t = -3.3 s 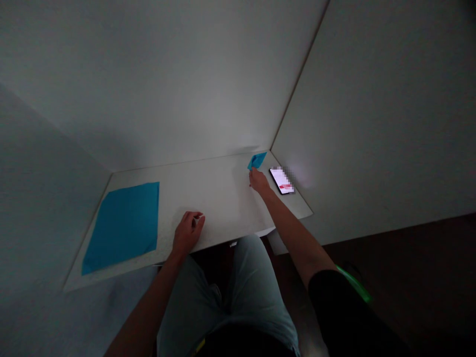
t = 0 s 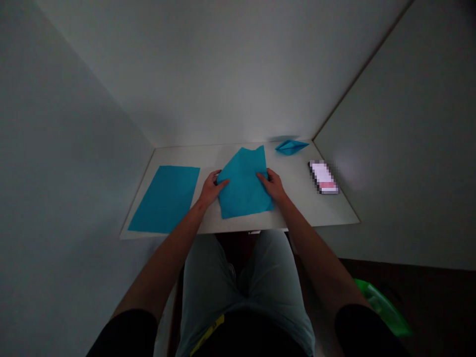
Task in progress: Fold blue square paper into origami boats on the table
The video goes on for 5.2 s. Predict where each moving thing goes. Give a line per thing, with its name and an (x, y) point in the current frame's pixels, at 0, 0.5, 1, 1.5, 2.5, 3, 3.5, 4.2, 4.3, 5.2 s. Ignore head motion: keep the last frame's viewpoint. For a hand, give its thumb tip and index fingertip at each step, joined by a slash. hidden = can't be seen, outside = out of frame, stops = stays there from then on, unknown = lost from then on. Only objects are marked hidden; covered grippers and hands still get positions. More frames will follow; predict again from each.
blue origami paper: (244, 184) (242, 163) (240, 165) (240, 167) (242, 168) (241, 165) (241, 160) (242, 167) stops
left hand: (229, 180)/(221, 171) (226, 157)/(225, 157) (219, 152)/(221, 156) (222, 151)/(222, 154) (227, 156)/(225, 154) (225, 154)/(221, 148) (230, 157)/(227, 152) (239, 180)/(240, 164) (238, 179)/(240, 165) (237, 174)/(240, 171)
right hand: (257, 174)/(259, 177) (255, 156)/(254, 153) (259, 152)/(259, 155) (258, 152)/(257, 154) (257, 153)/(258, 153) (253, 159)/(254, 151) (253, 157)/(254, 150) (247, 181)/(244, 164) (249, 178)/(245, 165) (254, 171)/(253, 168)

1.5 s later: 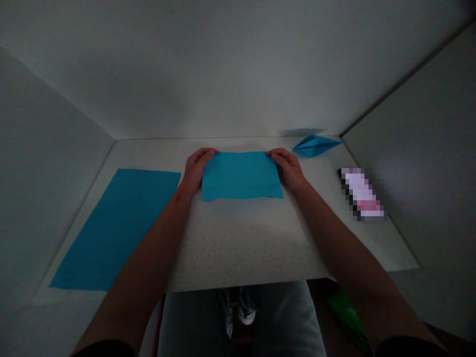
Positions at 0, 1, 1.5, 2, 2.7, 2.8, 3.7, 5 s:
blue origami paper: (242, 176) (244, 175) (243, 171) (244, 164) (244, 174) (244, 173) (247, 173) (247, 167)
left hand: (214, 151)/(215, 155) (221, 158)/(219, 155) (220, 154)/(213, 145) (226, 160)/(221, 152) (239, 193)/(241, 170) (238, 192)/(240, 171) (236, 185)/(241, 181) (230, 176)/(225, 157)
right hand: (269, 154)/(267, 156) (268, 156)/(268, 154) (263, 165)/(263, 151) (263, 162)/(262, 150) (252, 196)/(247, 169) (254, 193)/(249, 171) (262, 182)/(259, 176) (270, 156)/(276, 155)

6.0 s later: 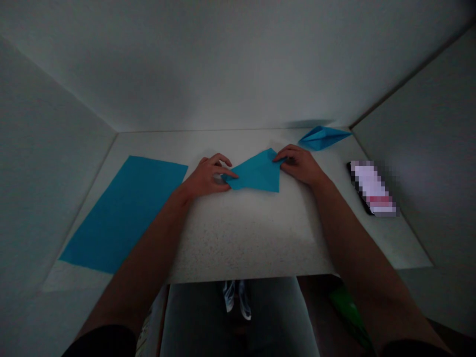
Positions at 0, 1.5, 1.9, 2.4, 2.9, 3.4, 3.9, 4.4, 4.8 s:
blue origami paper: (258, 173) (255, 180) (254, 182) (255, 184) (255, 185) (251, 177) (248, 168) (239, 157) (245, 158)
left hand: (229, 186)/(236, 178) (230, 176)/(226, 163) (229, 173)/(232, 173) (233, 181)/(232, 177) (231, 182)/(226, 173) (230, 167)/(227, 162) (227, 157)/(222, 153) (223, 161)/(222, 159) (228, 167)/(226, 166)
right hand: (280, 165)/(273, 163) (274, 174)/(272, 151) (275, 173)/(274, 168) (277, 177)/(276, 170) (276, 179)/(279, 170) (276, 176)/(273, 171) (284, 158)/(276, 159) (264, 171)/(265, 151) (277, 153)/(272, 153)

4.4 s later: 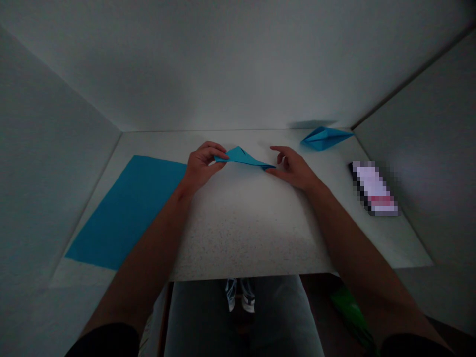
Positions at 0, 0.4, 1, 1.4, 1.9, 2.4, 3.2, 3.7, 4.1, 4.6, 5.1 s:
blue origami paper: (242, 157) (248, 157) (252, 153) (251, 154) (250, 170) (250, 164) (255, 151) (254, 150) (253, 150) (256, 155) (257, 153)
left hand: (227, 161)/(225, 159) (231, 167)/(229, 165) (225, 169)/(229, 154) (228, 170)/(226, 158) (233, 172)/(232, 167) (236, 178)/(233, 169) (230, 167)/(227, 163) (231, 167)/(229, 161) (231, 165)/(228, 160) (232, 162)/(225, 163) (233, 166)/(228, 163)
right hand: (266, 171)/(268, 151) (280, 153)/(275, 153) (275, 160)/(279, 148) (274, 159)/(278, 153) (275, 158)/(275, 157) (271, 164)/(272, 164) (278, 156)/(283, 153) (278, 156)/(280, 151) (276, 158)/(275, 151) (274, 160)/(273, 152) (277, 157)/(278, 151)

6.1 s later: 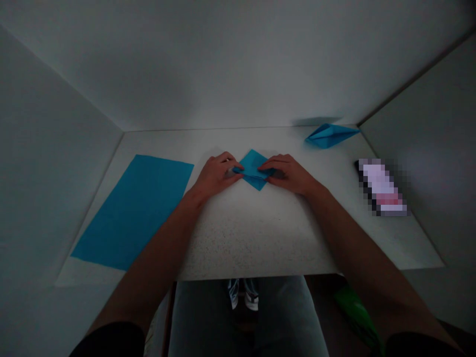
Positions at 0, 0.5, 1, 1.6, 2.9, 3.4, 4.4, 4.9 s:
blue origami paper: (254, 170) (255, 172) (256, 170) (255, 161) (252, 170) (251, 167) (252, 165) (255, 147)
left hand: (241, 175)/(242, 169) (238, 170)/(239, 164) (240, 170)/(238, 164) (240, 162)/(238, 154) (255, 188)/(252, 158) (242, 171)/(247, 151) (244, 160)/(243, 164) (229, 147)/(226, 154)
right hand: (265, 179)/(257, 172) (269, 165)/(272, 164) (269, 165)/(273, 164) (270, 162)/(273, 153) (250, 179)/(248, 155) (260, 169)/(253, 155) (261, 163)/(263, 164) (276, 149)/(278, 153)

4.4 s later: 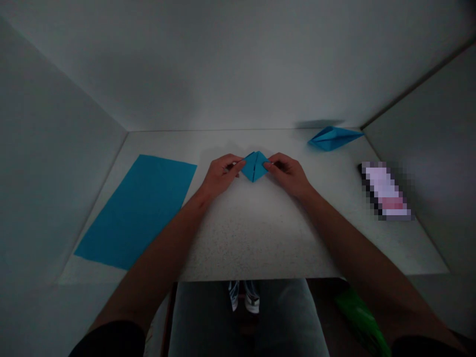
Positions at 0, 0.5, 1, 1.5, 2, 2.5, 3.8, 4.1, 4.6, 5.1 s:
blue origami paper: (254, 167) (258, 149) (257, 164) (255, 162) (250, 161) (244, 164) (333, 150) stops
blue paper sheet: (138, 209) (138, 209) (138, 209) (138, 209) (138, 209) (138, 209) (138, 209) (138, 209) (148, 205) (232, 218)
left hand: (247, 162)/(246, 166) (232, 149)/(229, 155) (251, 167)/(242, 170) (226, 145)/(233, 156) (215, 140)/(232, 150) (204, 138)/(226, 146) (218, 140)/(230, 151) (232, 147)/(234, 151) (154, 239)/(138, 220) (217, 274)/(238, 244)
right hand: (263, 164)/(266, 166) (279, 151)/(281, 155) (260, 171)/(269, 168) (282, 150)/(277, 174) (279, 153)/(266, 164) (266, 175)/(266, 163) (298, 169)/(308, 153) (291, 177)/(296, 164) (291, 176)/(293, 168) (290, 175)/(290, 171)

